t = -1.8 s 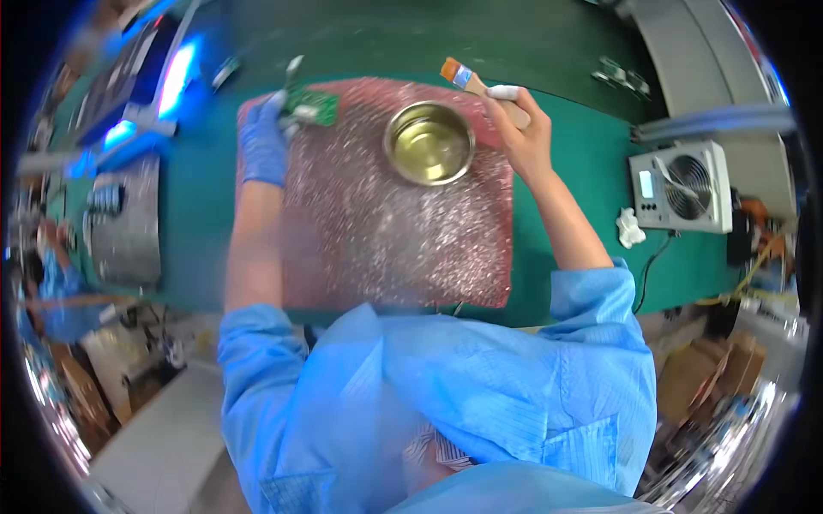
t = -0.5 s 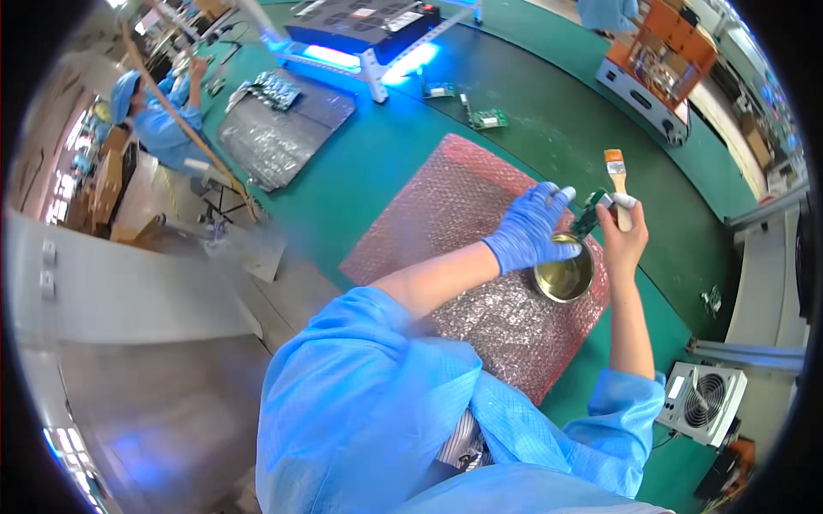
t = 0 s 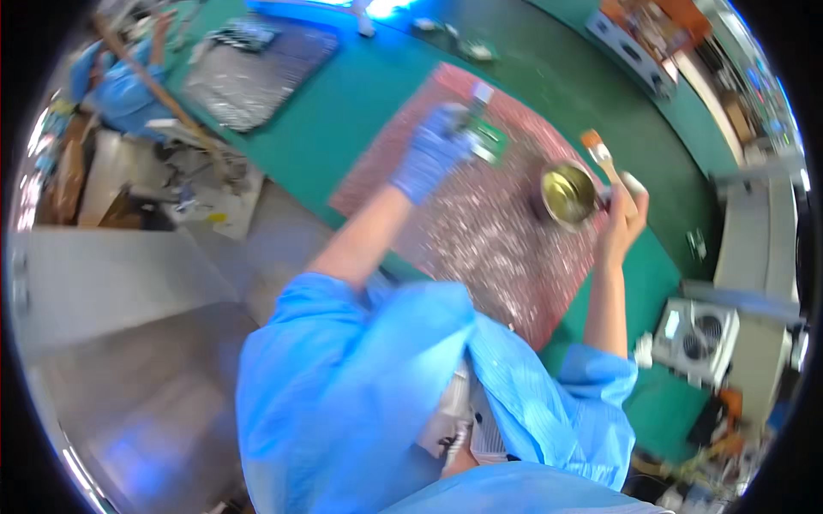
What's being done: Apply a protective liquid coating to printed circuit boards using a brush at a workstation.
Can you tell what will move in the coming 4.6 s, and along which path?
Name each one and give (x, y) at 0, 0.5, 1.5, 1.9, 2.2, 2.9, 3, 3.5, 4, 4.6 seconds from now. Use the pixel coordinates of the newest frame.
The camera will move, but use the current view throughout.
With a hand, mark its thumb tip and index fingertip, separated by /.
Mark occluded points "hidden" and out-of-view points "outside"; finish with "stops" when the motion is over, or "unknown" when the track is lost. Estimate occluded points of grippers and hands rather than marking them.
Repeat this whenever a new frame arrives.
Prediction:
wooden-handled brush: (608, 167) (590, 220) (581, 206) (577, 202) (575, 202) (561, 222) (564, 230) (573, 227) (577, 218) (570, 210)
green circuit board: (484, 139) (501, 172) (530, 208) (529, 209) (536, 205) (531, 191) (531, 190) (530, 190) (532, 174) (534, 160)
left hand: (472, 138)/(465, 112) (467, 140)/(478, 143) (530, 164)/(536, 167) (531, 168)/(539, 166) (533, 169)/(539, 164) (526, 159)/(529, 152) (525, 160)/(528, 152) (526, 163)/(529, 153) (520, 154)/(525, 141) (518, 145)/(515, 131)
right hand: (620, 184)/(622, 174) (608, 220)/(602, 223) (607, 219)/(599, 208) (600, 213)/(592, 201) (591, 212)/(587, 204) (575, 225)/(573, 220) (579, 230)/(576, 227) (591, 230)/(585, 223) (598, 226)/(591, 218) (590, 212)/(584, 210)

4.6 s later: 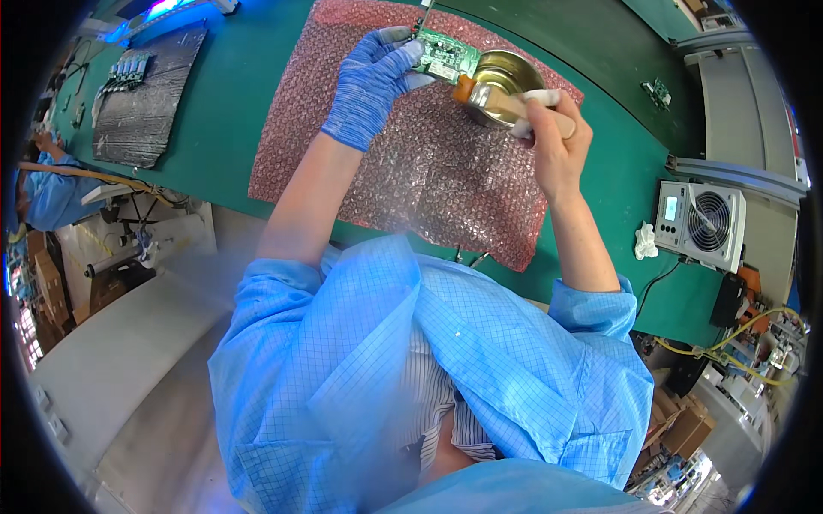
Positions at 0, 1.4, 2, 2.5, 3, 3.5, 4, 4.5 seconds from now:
wooden-handled brush: (507, 104) (653, 80) (601, 17) outside (551, 79) (545, 109) (592, 112) (522, 99)
green circuit board: (445, 59) outside outside outside hidden hidden hidden hidden
green circuit board: (656, 93) (649, 86) (591, 25) (416, 11) (341, 66) (386, 90) (420, 82) (451, 120)
left hand: (416, 50)/(409, 36) (322, 27)/(316, 21) outside (458, 53)/(438, 17) (344, 79)/(332, 63) (359, 76)/(354, 61) (379, 59)/(393, 50) (437, 72)/(451, 70)
right hand: (533, 100)/(525, 99) (644, 90)/(650, 78) (589, 28)/(601, 23) (425, 10)/outside (570, 87)/(570, 81) (567, 102)/(562, 108) (615, 106)/(606, 108) (555, 106)/(543, 94)

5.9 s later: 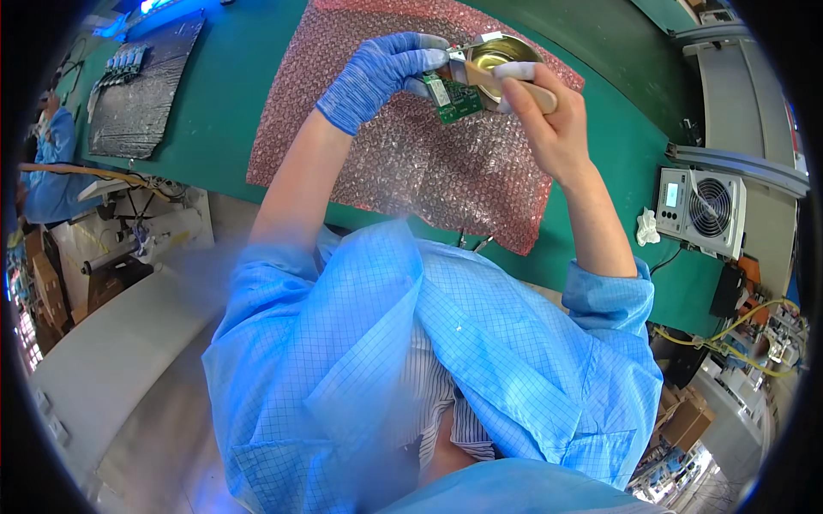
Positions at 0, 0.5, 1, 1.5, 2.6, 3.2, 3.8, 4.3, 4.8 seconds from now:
wooden-handled brush: (491, 82) (515, 85) (506, 100) (492, 100) (639, 89) (682, 97) (621, 23) (524, 2) (541, 96)
green circuit board: (453, 96) (451, 99) (441, 56) (442, 42) outside outside outside outside hidden
green circuit board: (691, 131) (691, 131) (691, 131) (691, 131) (691, 131) (688, 118) (642, 29) (474, 5) (397, 64)
left hand: (437, 56)/(443, 46) (434, 64)/(444, 52) (408, 47)/(410, 31) (409, 39)/(401, 23) outside (295, 33)/(288, 26) (479, 16)/outside (452, 42)/outside (360, 52)/(363, 42)
right hand: (508, 85)/(502, 75) (544, 80)/(527, 74) (530, 100)/(518, 97) (515, 90)/(503, 93) (633, 89)/(637, 91) (671, 112)/(675, 99) (614, 42)/(619, 31) (510, 23)/(524, 6) (562, 95)/(557, 96)

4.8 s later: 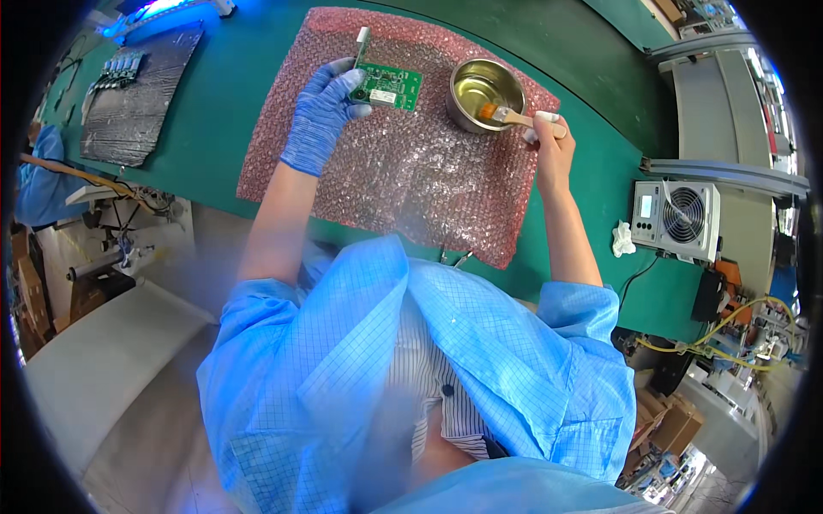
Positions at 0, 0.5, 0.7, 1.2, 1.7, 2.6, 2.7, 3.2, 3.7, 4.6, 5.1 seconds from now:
wooden-handled brush: (519, 118) (543, 117) (563, 123) (497, 111) (498, 110) (487, 135) (485, 114) (501, 113) (505, 102) (482, 128) (492, 116)
green circuit board: (388, 87) (405, 103) (416, 104) (441, 128) (443, 129) (435, 119) (441, 124) (440, 125) (437, 103) (430, 75) (406, 33)
left hand: (353, 74)/(355, 64) (369, 80)/(376, 72) (385, 74)/(395, 74) (430, 83)/(436, 87) (435, 85)/(443, 85) (429, 88)/(431, 81) (433, 88)/(435, 82) (425, 90)/(431, 82) (414, 80)/(416, 70) (401, 65)/(399, 55) (374, 14)/(371, 13)
right hand: (539, 116)/(534, 117) (566, 113)/(557, 117) (589, 121)/(579, 122) (531, 114)/(521, 105) (522, 114)/(515, 108) (497, 134)/(494, 128) (500, 123)/(494, 116) (527, 113)/(516, 108) (528, 108)/(519, 104) (507, 127)/(501, 129) (520, 121)/(513, 118)

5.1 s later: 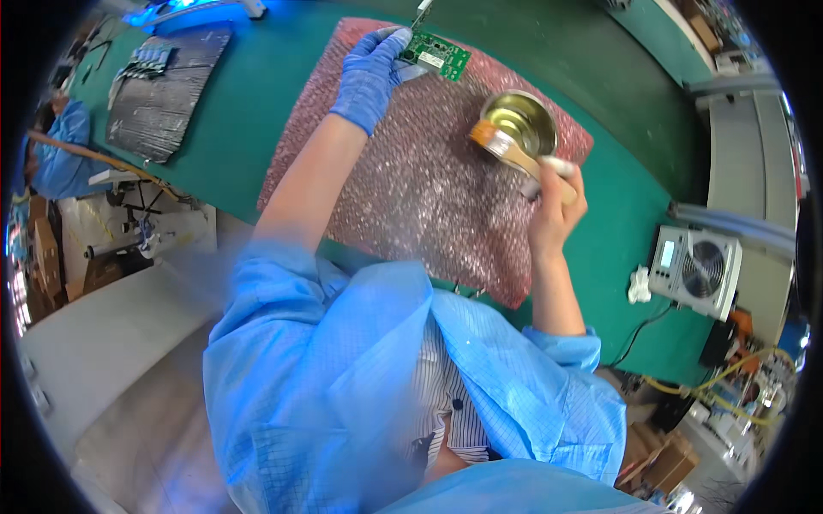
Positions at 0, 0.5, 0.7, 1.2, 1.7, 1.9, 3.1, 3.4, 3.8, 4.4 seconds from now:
wooden-handled brush: (518, 158) (555, 166) (556, 163) (551, 153) (558, 152) stops
green circuit board: (437, 57) outside hidden hidden hidden hidden hidden hidden hidden hidden
left hand: (403, 35)/(401, 33) outside (322, 17)/(326, 14) (291, 119)/(303, 109) (312, 120)/(342, 116) (375, 131)/(352, 101) (378, 164)/(366, 130) (363, 148)/(346, 120) (336, 135)/(320, 115) (479, 180)/(469, 125)
right hand: (547, 167)/(540, 162) (587, 182)/(577, 174) (587, 171)/(580, 172) (569, 141)/(572, 149) (493, 226)/(546, 179) (435, 245)/(464, 188) (349, 237)/(363, 184) (346, 233)/(360, 180) (451, 210)/(448, 167) (500, 191)/(422, 166)

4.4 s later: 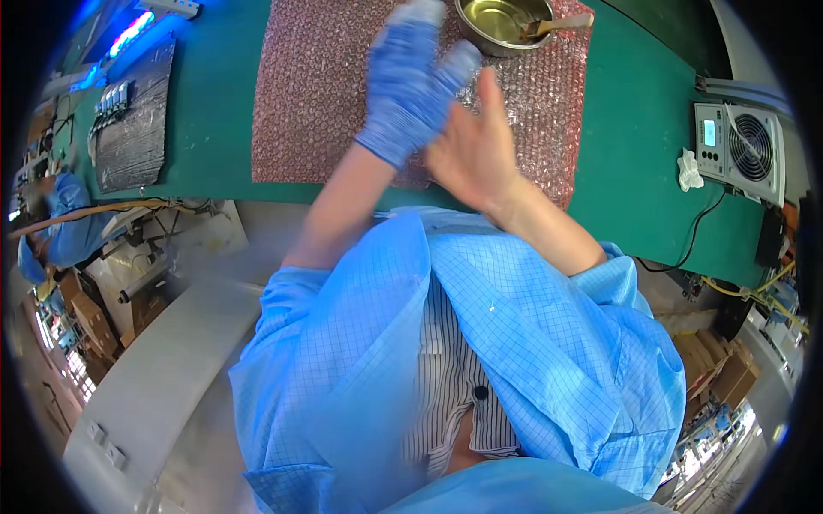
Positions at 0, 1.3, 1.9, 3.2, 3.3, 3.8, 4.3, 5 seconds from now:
left hand: (472, 69)/(438, 15) (181, 110)/(171, 128) (187, 122)/(177, 143) stops
right hand: (500, 73)/(398, 70) (588, 122)/(625, 99) (587, 126)/(627, 103) stops

